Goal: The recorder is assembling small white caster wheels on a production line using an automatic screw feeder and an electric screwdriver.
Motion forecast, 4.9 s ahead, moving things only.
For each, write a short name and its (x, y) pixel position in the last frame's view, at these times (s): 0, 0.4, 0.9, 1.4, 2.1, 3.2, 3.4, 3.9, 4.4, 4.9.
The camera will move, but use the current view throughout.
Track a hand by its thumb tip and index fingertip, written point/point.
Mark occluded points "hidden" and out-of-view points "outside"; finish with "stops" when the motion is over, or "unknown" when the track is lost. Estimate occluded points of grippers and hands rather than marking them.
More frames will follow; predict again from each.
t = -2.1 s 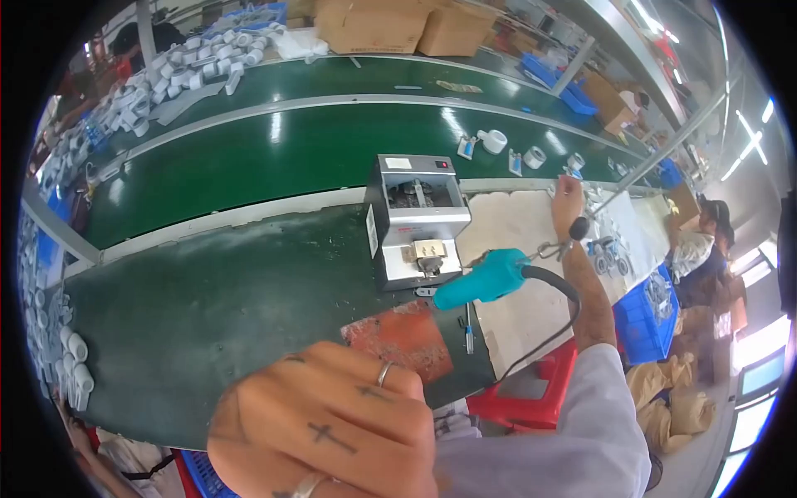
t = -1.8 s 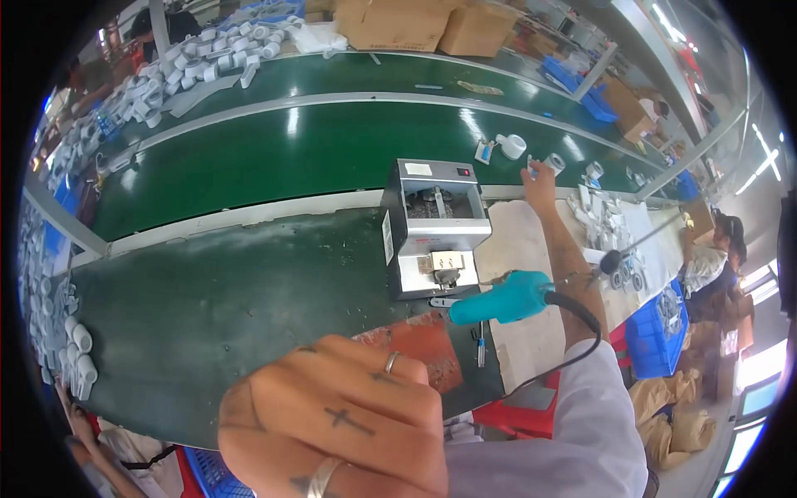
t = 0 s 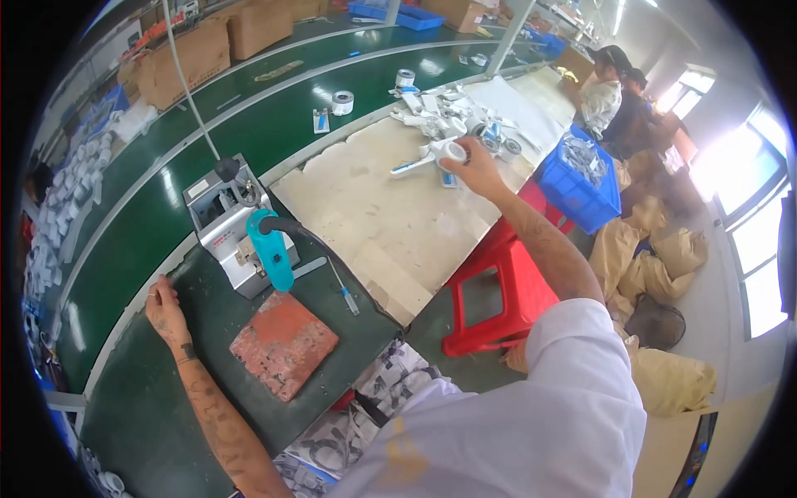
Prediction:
white plastic assembly with round head and blue insert: (432, 157) (386, 163) stops
white plastic assembly with round head and blue insert: (334, 110) (334, 110) (328, 115) (388, 131) hidden (372, 148) stops
left hand: (163, 272)/(173, 281) (169, 277)/(176, 287) (175, 273)/(182, 283) (170, 274)/(178, 280) (169, 275)/(178, 282) (174, 279)/(184, 290) (166, 279)/(168, 286) (225, 335)/(223, 324) (215, 319)/(214, 318) (213, 303)/(209, 293)
right hand: (446, 161)/(458, 143) (379, 122)/(383, 106) (340, 106)/(346, 87) (404, 122)/(417, 108) (287, 178)/(296, 178) (285, 180)/(289, 180) (283, 179)/(288, 179) (283, 188)/(282, 178) (283, 179)/(288, 178) (295, 184)/(295, 173)

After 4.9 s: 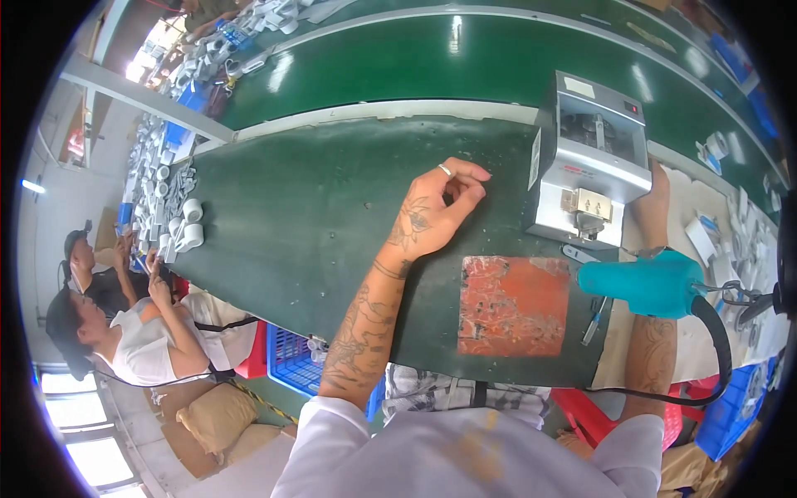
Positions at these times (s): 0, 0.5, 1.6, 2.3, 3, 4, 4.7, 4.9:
white plastic assembly with round head and blue insert: (714, 151) (714, 151) (714, 151) (714, 151) (698, 124) (755, 306) (750, 311) (750, 311)
left hand: (476, 190)/(479, 176) (431, 154)/(442, 151) (403, 161)/(406, 154) (409, 153)/(409, 151) (404, 148)/(412, 141) (406, 147)/(410, 135) (411, 148)/(417, 144) (413, 150)/(415, 141)
right hand: (626, 163)/(629, 150) (628, 153)/(626, 149) (626, 153)/(624, 149) (638, 137)/(640, 133) (699, 138)/(707, 115) (755, 296)/(764, 305) (759, 265)/(770, 260) (706, 192)/(720, 180)

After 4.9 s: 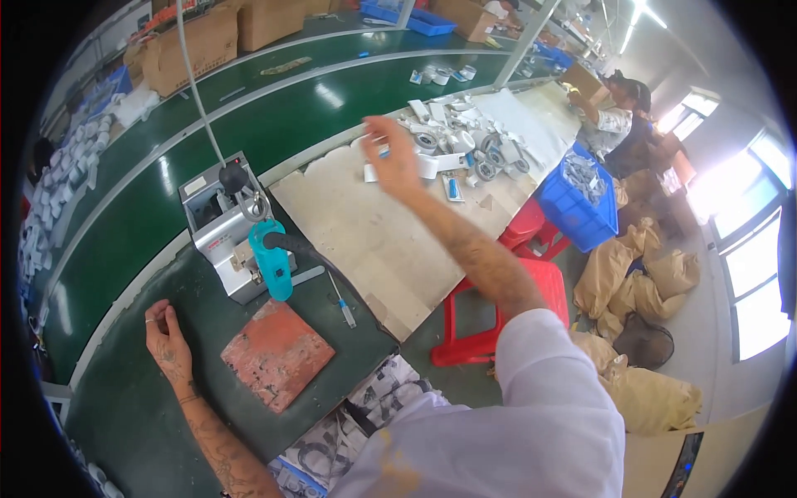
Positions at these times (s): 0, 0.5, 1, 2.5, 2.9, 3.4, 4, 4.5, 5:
left hand: (166, 309)/(165, 301) (165, 310)/(166, 308) (174, 308)/(169, 304) (183, 304)/(176, 294) (186, 301)/(182, 302) (176, 303)/(181, 305) (186, 303)/(184, 304) (188, 307)/(185, 312) (192, 304)/(186, 312)
right hand: (365, 140)/(369, 121) (279, 176)/(279, 167) (269, 183)/(270, 175) (275, 193)/(274, 174) (276, 195)/(271, 174) (275, 194)/(273, 174) (275, 194)/(273, 178) (277, 192)/(272, 178) (287, 186)/(277, 175)

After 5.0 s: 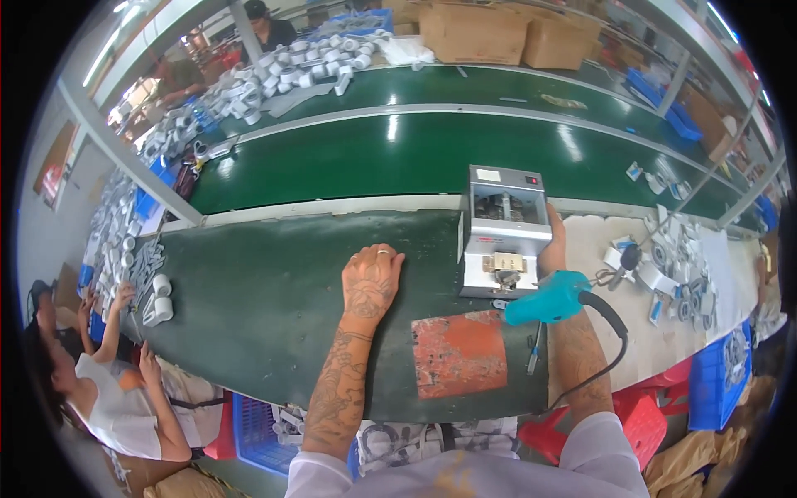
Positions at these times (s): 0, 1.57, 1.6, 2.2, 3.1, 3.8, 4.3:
left hand: (399, 257)/(390, 259) (400, 248)/(394, 258) (400, 248)/(395, 257) (396, 247)/(396, 242) (400, 247)/(398, 242) (382, 259)/(383, 257) (394, 258)/(394, 257)
right hand: (538, 219)/(534, 203) (544, 215)/(542, 198) (544, 214)/(543, 198) (544, 215)/(540, 199) (546, 215)/(543, 199) (538, 223)/(532, 207) (524, 210)/(524, 205)

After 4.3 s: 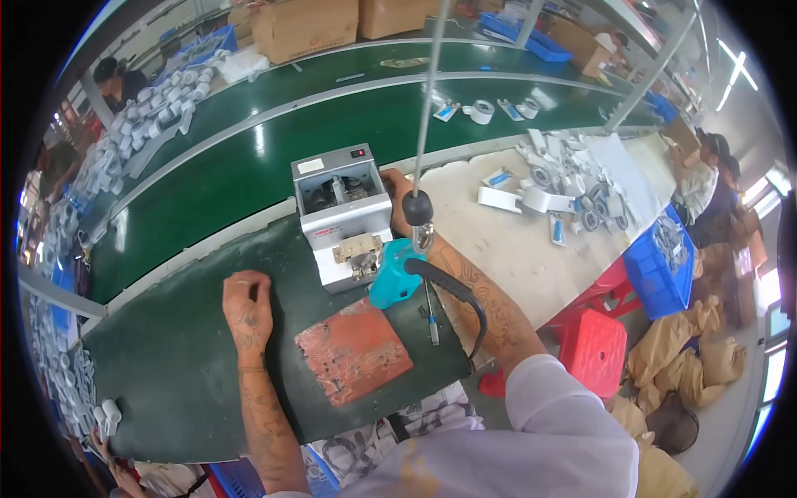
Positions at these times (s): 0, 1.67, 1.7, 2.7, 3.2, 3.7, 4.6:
white plastic assembly with round head and blue insert: (467, 111) (467, 111) (467, 111) (467, 111) (467, 111) (467, 111) (410, 121)
right hand: (373, 186)/(372, 181) (370, 191)/(372, 181) (371, 192)/(372, 182) (376, 196)/(375, 182) (372, 190)/(371, 184) (369, 191)/(369, 185) (403, 136)/(418, 112)

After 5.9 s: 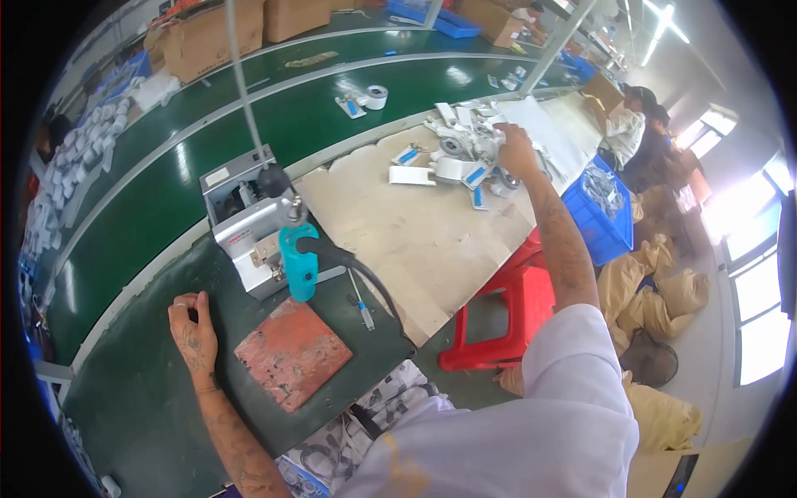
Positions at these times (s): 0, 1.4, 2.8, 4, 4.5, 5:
white plastic assembly with round head and blue insert: (364, 100) (454, 121) hidden hidden hidden hidden
left hand: (201, 295)/(198, 305) (201, 297)/(196, 300) (215, 292)/(214, 294) (216, 291)/(213, 302) (198, 290)/(202, 297) (210, 292)/(208, 293)
right hand: (507, 147)/(495, 126) (452, 117)/(468, 103) (488, 186)/(477, 164) (352, 177)/(352, 166) (346, 181)/(343, 170) (345, 179)/(341, 172)

